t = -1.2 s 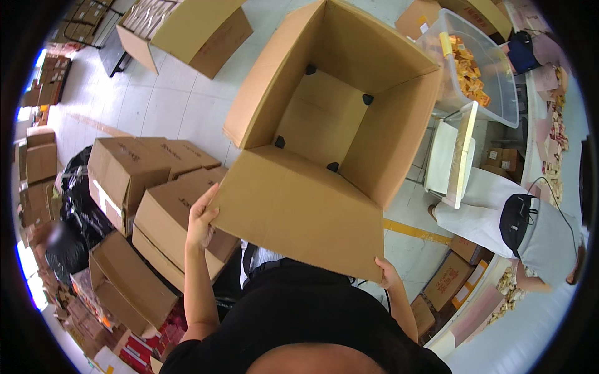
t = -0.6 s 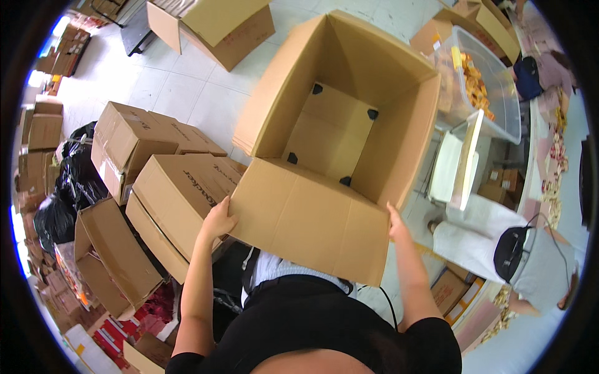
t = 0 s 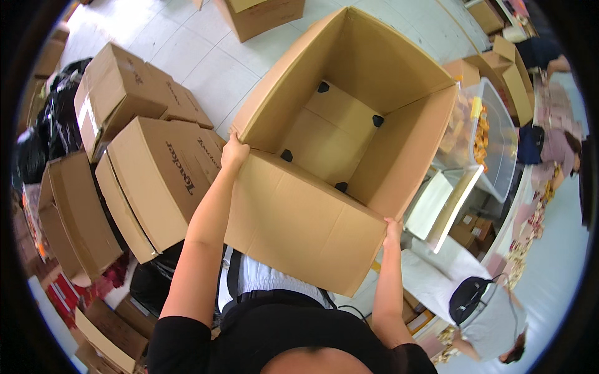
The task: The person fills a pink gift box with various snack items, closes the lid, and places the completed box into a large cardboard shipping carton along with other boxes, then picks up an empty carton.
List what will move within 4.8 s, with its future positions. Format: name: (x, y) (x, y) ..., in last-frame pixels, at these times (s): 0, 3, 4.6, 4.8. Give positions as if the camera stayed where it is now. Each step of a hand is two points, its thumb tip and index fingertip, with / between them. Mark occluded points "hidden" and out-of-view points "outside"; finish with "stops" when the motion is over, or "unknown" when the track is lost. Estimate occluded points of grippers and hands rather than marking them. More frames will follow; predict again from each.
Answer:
large open brown cardboard carton: (337, 150) hidden hidden (523, 334)
left hand: (242, 149)/(232, 133) (506, 149)/(490, 87) (456, 232)/(466, 216) (412, 230)/(426, 214)

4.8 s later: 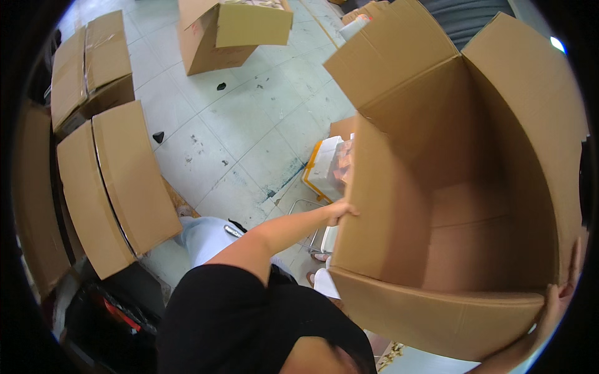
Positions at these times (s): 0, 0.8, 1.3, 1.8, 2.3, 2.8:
large open brown cardboard carton: (454, 201) (410, 290) (343, 316) (292, 292) (278, 276) (305, 310)
left hand: (359, 212)/(362, 205) (221, 195)/(237, 175) (139, 252)/(151, 218) (174, 239)/(183, 223) (217, 274)/(215, 269) (264, 330)/(261, 327)
right hand: (548, 282)/(572, 241) (503, 337)/(532, 311) (449, 322)/(463, 303) (372, 287)/(383, 282) (280, 350)/(287, 343) outside

